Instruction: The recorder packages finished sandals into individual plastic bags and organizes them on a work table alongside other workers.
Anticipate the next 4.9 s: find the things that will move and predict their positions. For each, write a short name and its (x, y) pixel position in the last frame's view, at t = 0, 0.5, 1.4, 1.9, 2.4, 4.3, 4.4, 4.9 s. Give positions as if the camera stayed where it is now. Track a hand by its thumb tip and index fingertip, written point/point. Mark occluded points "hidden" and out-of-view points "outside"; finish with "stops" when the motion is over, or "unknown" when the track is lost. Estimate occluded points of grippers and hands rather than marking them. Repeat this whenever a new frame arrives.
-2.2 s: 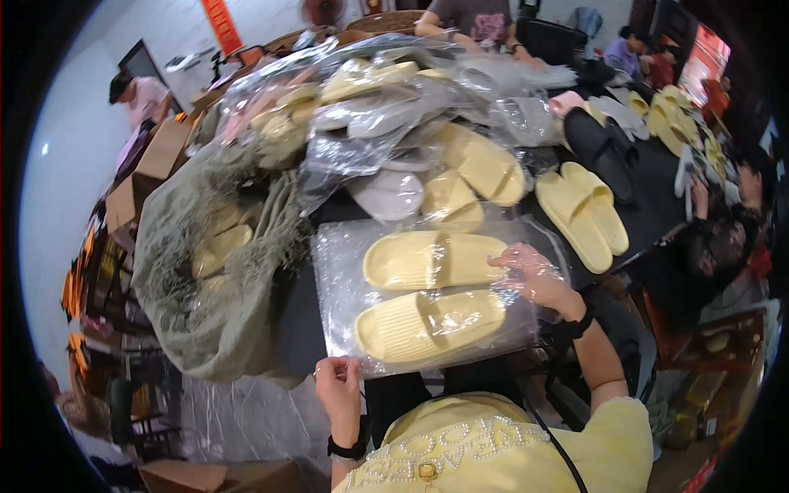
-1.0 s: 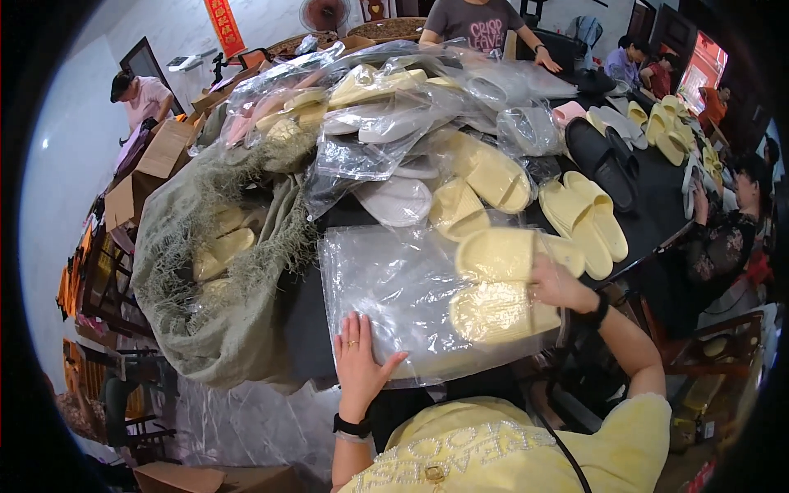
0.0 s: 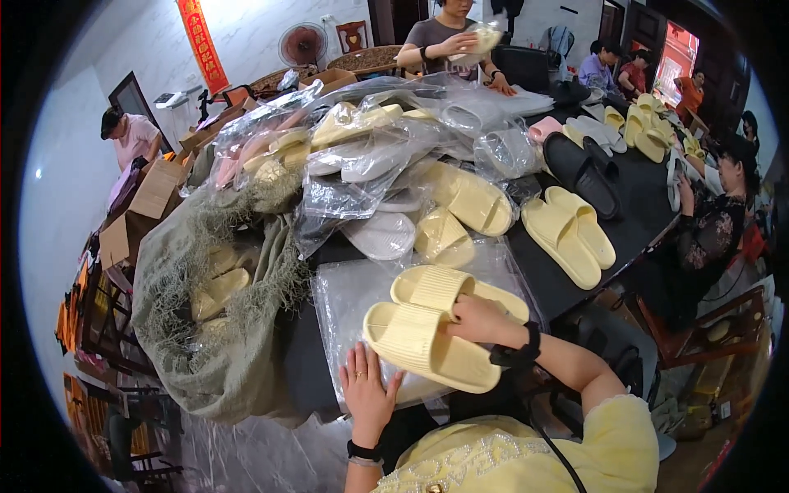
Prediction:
pair of yellow sandals: (444, 323) (509, 307) (444, 334) (506, 286) (583, 193) (583, 206) stops
pair of yellow sandals: (459, 212) (459, 212) (459, 212) (459, 212) (459, 212) (436, 326) (429, 334) (429, 330)
clear plastic bag: (459, 212) (459, 212) (459, 212) (459, 212) (459, 212) (435, 320) (433, 325) (437, 320)
right hand: (447, 331)/(455, 322) (514, 312)/(515, 299) (436, 338)/(445, 330) (514, 294)/(509, 279) (586, 190)/(592, 187) (506, 432)/(476, 418) (488, 426)/(466, 408) (505, 281)/(528, 247)

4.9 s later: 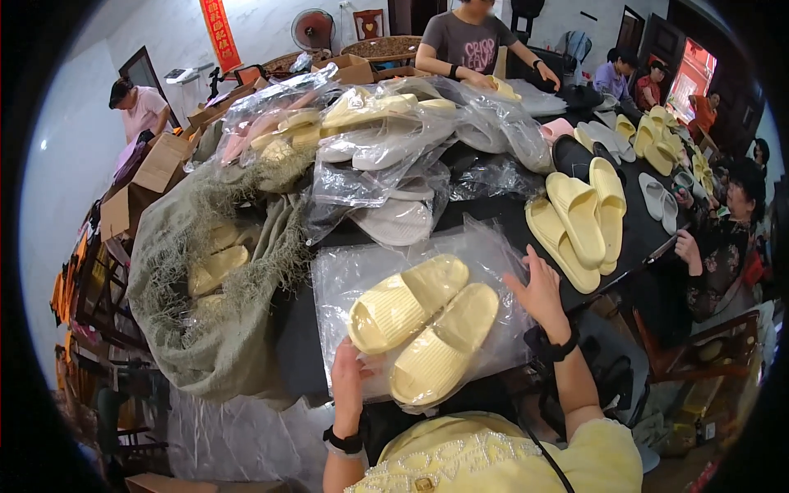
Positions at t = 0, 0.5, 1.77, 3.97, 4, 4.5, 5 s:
pair of yellow sandals: (425, 324) (400, 308) (404, 316) (413, 318) stops
clear plastic bag: (434, 314) (421, 307) (427, 311) (419, 314) (419, 314) (411, 313) (405, 319)
left hand: (358, 349)/(356, 336) (314, 314)/(315, 303) (331, 377)/(334, 382) (367, 347)/(348, 325) (367, 347)/(348, 325) (369, 346)/(351, 324) (374, 346)/(350, 324)
right hand: (505, 281)/(530, 248) (542, 261)/(540, 266) (530, 306)/(520, 320) (537, 301)/(522, 304) (536, 300)/(522, 303) (474, 302)/(460, 292) (422, 330)/(411, 311)

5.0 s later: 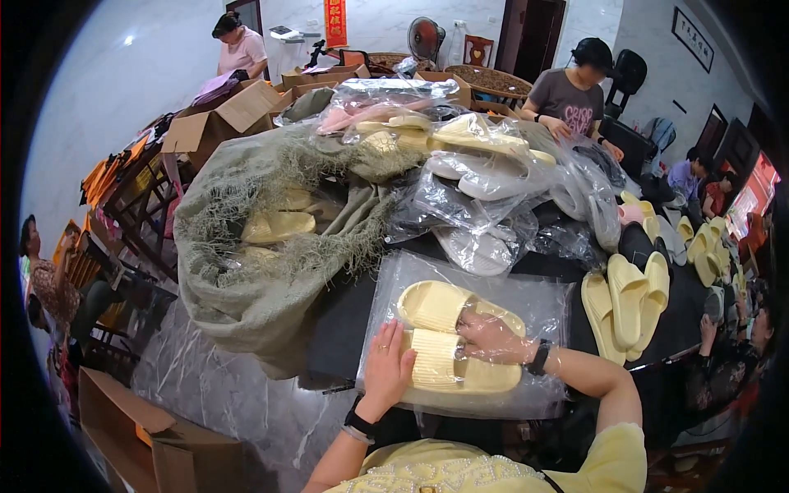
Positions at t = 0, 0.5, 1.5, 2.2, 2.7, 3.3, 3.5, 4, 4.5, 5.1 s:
pair of yellow sandals: (460, 339) (537, 346) (469, 349) (452, 344) (509, 315) (494, 368) (546, 341) (550, 342) (581, 304) (586, 296)
clear plastic bag: (469, 338) (463, 337) (485, 335) stops
left hand: (414, 353)/(399, 325) (437, 368)/(408, 328) (433, 370)/(412, 332) (435, 374)/(426, 337) (439, 372)/(409, 329) (432, 371)/(408, 329) (426, 361)/(406, 327) (410, 358)/(402, 331) unknown
right hand: (462, 354)/(457, 333) (548, 353)/(548, 343) (471, 351)/(475, 344) (458, 345)/(456, 339) (516, 312)/(516, 307) (490, 379)/(496, 368) (550, 339)/(560, 334) (553, 338)/(563, 333) (583, 299)/(591, 298) (571, 282)/(581, 276)

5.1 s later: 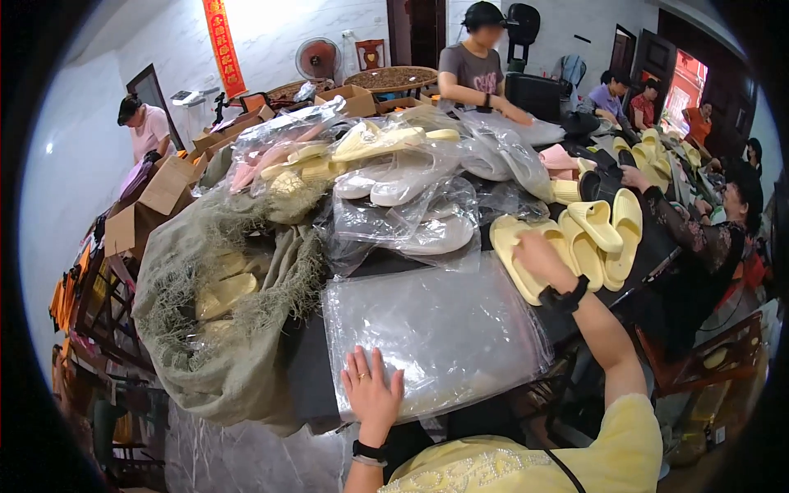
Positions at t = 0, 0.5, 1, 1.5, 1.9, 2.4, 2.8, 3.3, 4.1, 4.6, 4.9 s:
pair of light grey sandals: (434, 232) (422, 233) (464, 249) (452, 342) (460, 325) (449, 330) (433, 329) (424, 336) (425, 342) stops
clear plastic bag: (434, 232) (422, 233) (464, 253) (452, 342) (459, 329) (447, 333) (433, 329) (425, 339) (427, 342) (435, 342) (435, 341)
right hand: (513, 247)/(521, 238) (460, 219)/(461, 222) (491, 326)/(495, 288) (463, 359)/(460, 326) (512, 281)/(521, 255) (504, 300)/(504, 291) (486, 313)/(489, 296) (484, 312)/(479, 298) (505, 330)/(496, 319) (565, 316)/(547, 343) (530, 245)/(513, 283)

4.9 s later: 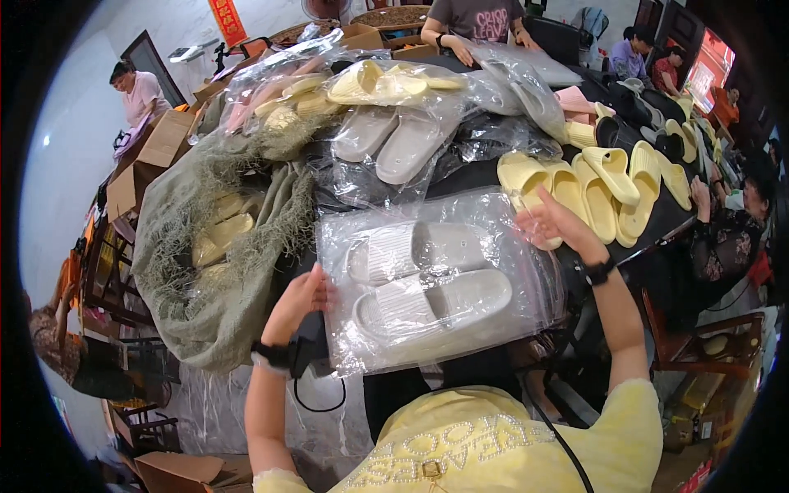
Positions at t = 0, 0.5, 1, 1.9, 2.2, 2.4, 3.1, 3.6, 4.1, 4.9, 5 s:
pair of light grey sandals: (425, 280) (430, 278) (440, 281) (437, 280) (431, 275) (433, 275) (431, 274) (426, 276) (427, 273) (615, 168) (563, 179)
left hand: (318, 265)/(331, 280) (337, 260)/(334, 269) (339, 230)/(337, 234) (340, 229)/(341, 237) (330, 220)/(330, 224) (332, 233)/(333, 238) (336, 313)/(324, 294) (351, 332)/(339, 306) (375, 322)/(351, 297) (403, 334)/(361, 296) (404, 336)/(361, 297)
right hand: (540, 184)/(520, 224) (518, 170)/(508, 177) (534, 177)/(514, 194) (530, 200)/(520, 203) (528, 200)/(517, 206) (549, 202)/(525, 213) (560, 251)/(544, 248) (506, 269)/(492, 256) (439, 282)/(431, 264) (639, 183)/(635, 167) (589, 200)/(583, 176)

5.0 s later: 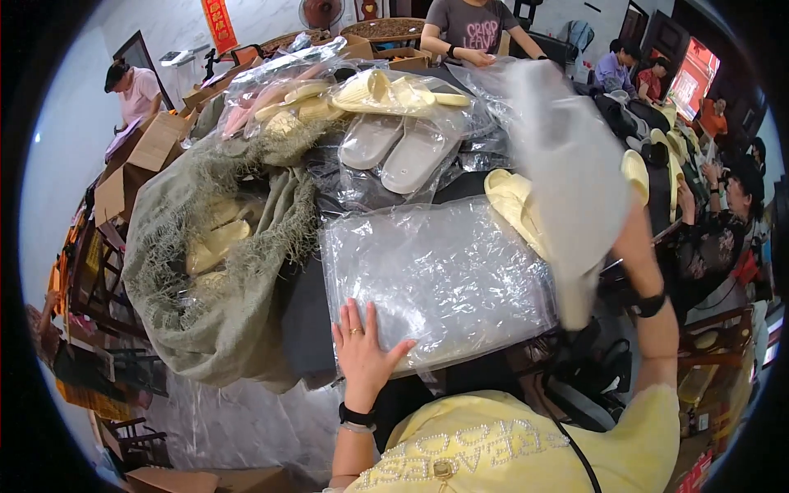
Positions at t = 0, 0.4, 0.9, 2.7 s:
pair of light grey sandals: (570, 185) (420, 310) (427, 291) (582, 163)
left hand: (412, 342)/(368, 305) (398, 346)/(380, 320) (404, 344)/(373, 312) (390, 344)/(353, 306)
right hand: (594, 204)/(588, 182) (431, 318)/(431, 309) (448, 296)/(449, 289) (592, 157)/(600, 156)

